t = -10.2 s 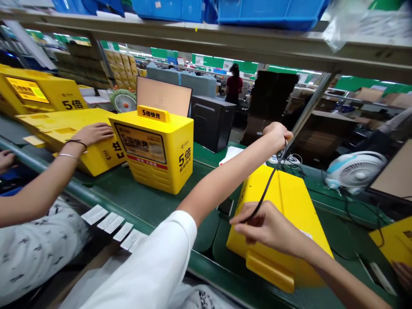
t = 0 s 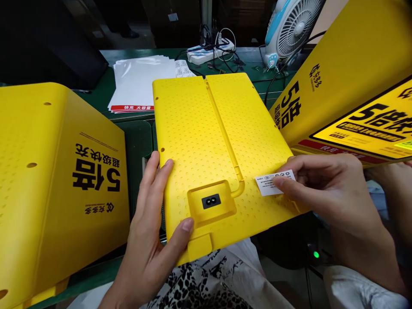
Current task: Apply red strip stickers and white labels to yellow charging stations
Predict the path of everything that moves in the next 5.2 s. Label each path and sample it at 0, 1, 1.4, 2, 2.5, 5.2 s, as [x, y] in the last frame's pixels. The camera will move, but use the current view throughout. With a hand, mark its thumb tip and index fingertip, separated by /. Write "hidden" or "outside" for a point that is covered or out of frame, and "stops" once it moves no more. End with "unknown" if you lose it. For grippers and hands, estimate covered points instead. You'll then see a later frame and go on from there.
right hand: [272, 183]/[276, 184] [270, 185]/[277, 188] [271, 185]/[277, 188] [271, 183]/[276, 189] [278, 177]/[296, 189] [227, 67]/[233, 61]

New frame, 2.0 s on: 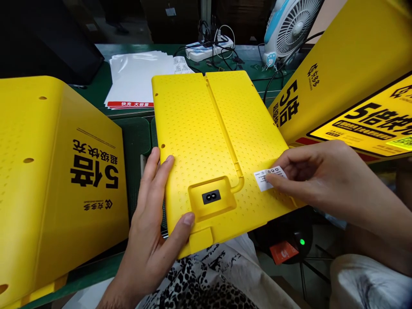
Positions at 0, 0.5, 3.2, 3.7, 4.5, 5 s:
small white label: [270, 178] [270, 177] hidden hidden [257, 179] [257, 179]
right hand: [270, 178]/[274, 185] [276, 173]/[294, 184] [227, 64]/[232, 59] unknown

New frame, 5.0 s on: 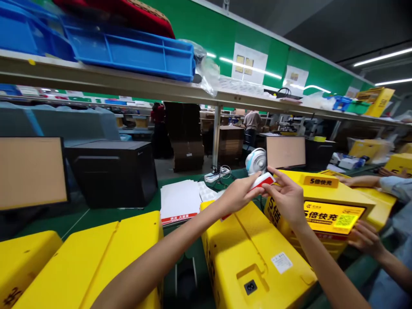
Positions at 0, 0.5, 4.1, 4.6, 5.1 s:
red strip sticker on white backing: [261, 181] [277, 188] hidden hidden hidden
black power cord: hidden hidden hidden [254, 198] [258, 183]
left hand: [266, 190]/[265, 173] [272, 196]/[267, 194] unknown
right hand: [263, 184]/[267, 166] [282, 188]/[280, 178] [291, 242]/[281, 236] unknown

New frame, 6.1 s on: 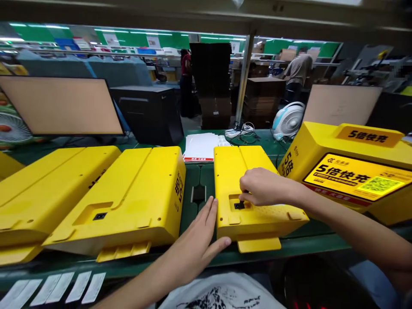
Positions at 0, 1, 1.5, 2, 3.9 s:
yellow charging station: [254, 193] [254, 193] [255, 199] [242, 156] [240, 164]
small white label: [270, 197] [270, 197] [271, 167] hidden hidden
black power cord: [243, 201] [256, 192] [234, 154] hidden hidden
left hand: [229, 239]/[218, 200] [200, 218]/[212, 202] [210, 171]/[223, 173] [212, 123]/[219, 128] [77, 212]/[80, 195]
right hand: [241, 195]/[247, 194] [273, 185]/[272, 183] [312, 187]/[292, 178] [280, 118]/[269, 125] [188, 180]/[185, 175]

